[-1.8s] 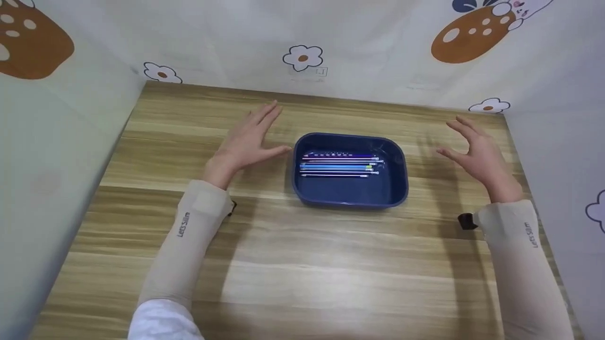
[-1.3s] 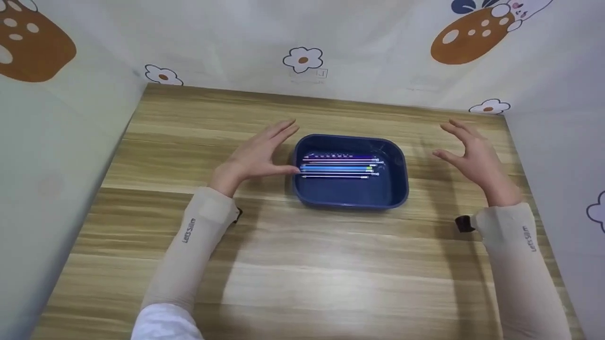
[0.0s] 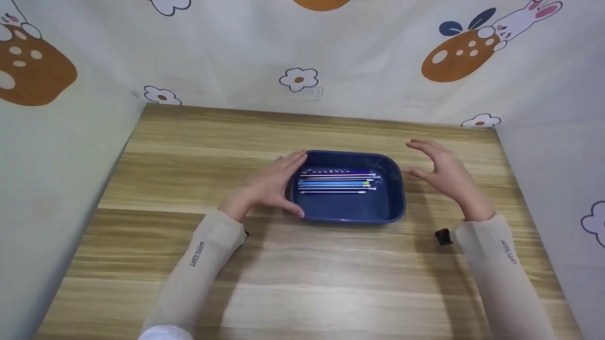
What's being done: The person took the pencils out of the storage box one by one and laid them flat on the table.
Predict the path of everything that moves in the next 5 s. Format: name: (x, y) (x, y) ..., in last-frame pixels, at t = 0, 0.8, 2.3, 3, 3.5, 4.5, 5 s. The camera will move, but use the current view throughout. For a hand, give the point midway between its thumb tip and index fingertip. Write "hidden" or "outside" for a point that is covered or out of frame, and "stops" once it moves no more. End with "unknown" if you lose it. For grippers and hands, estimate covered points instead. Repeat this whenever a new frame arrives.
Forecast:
right hand: (402, 159) (385, 158) (361, 175) (347, 182) (342, 186) (332, 197) (332, 197)

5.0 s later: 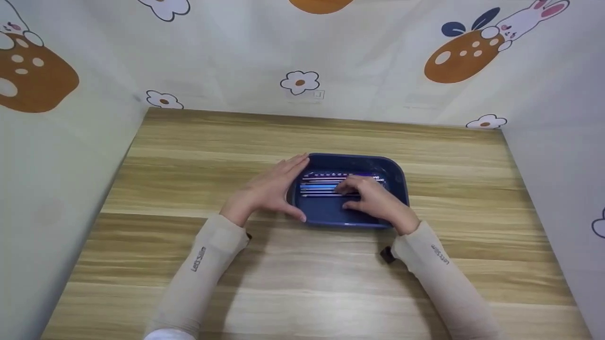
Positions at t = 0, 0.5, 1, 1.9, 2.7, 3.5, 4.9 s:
dark purple striped pencil: (334, 195) (340, 203) (341, 205) (342, 204) (357, 200) (381, 195) (425, 186)
right hand: (335, 201) (339, 205) (341, 208) (342, 208) (358, 205) (383, 201) (425, 190)

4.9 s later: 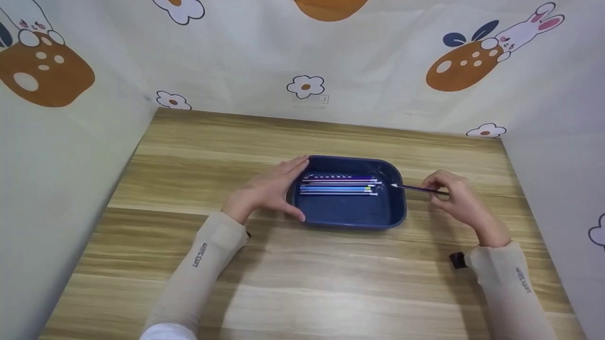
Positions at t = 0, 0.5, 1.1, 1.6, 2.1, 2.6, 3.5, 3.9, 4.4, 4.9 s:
dark purple striped pencil: (425, 190) (440, 187) (440, 185) (436, 186) stops
right hand: (425, 194) (438, 191) (441, 191) (436, 190) (435, 190) (434, 190) (430, 188) (427, 186) (426, 184) (422, 182)

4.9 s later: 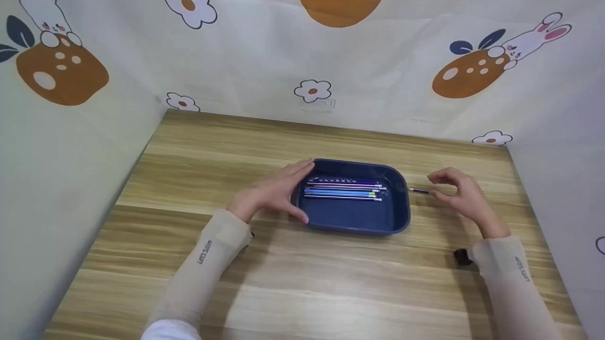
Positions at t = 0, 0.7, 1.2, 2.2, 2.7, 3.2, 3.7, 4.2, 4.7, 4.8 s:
right hand: (427, 188) (420, 188) (416, 189) (391, 194) (375, 195) (362, 196) (350, 196) (343, 195) stops

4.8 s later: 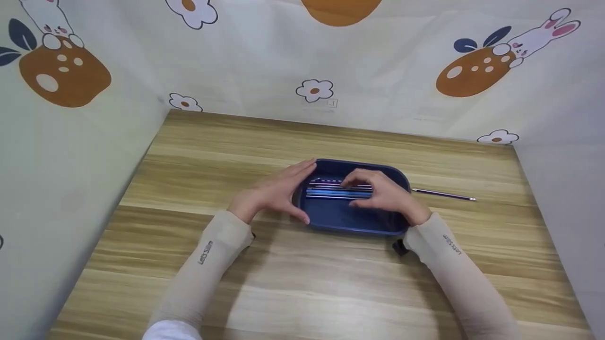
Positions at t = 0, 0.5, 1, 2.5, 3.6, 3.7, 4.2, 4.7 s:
blue striped pencil: (343, 197) (343, 197) (343, 197) (343, 211) (345, 212) (345, 212) (347, 210) (352, 203)
right hand: (342, 198) (341, 202) (340, 205) (341, 214) (344, 214) (344, 214) (345, 211) (352, 206)

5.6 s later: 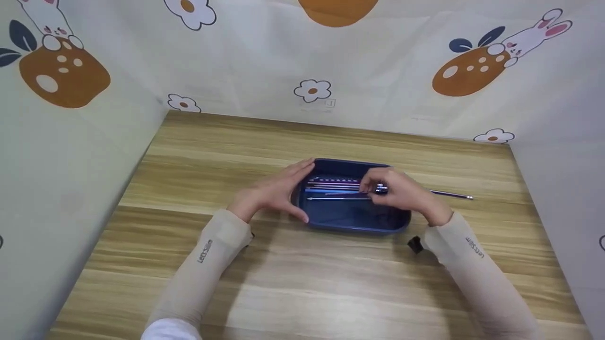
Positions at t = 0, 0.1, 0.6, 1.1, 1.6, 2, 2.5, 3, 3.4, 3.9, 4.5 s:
blue striped pencil: (361, 194) (364, 192) (376, 190) (387, 190) (399, 190) (412, 191) (426, 191) (435, 195) (441, 198) (447, 204) (445, 209)
right hand: (363, 196) (364, 194) (377, 192) (387, 194) (398, 195) (412, 196) (426, 197) (435, 200) (441, 204) (446, 210) (444, 214)

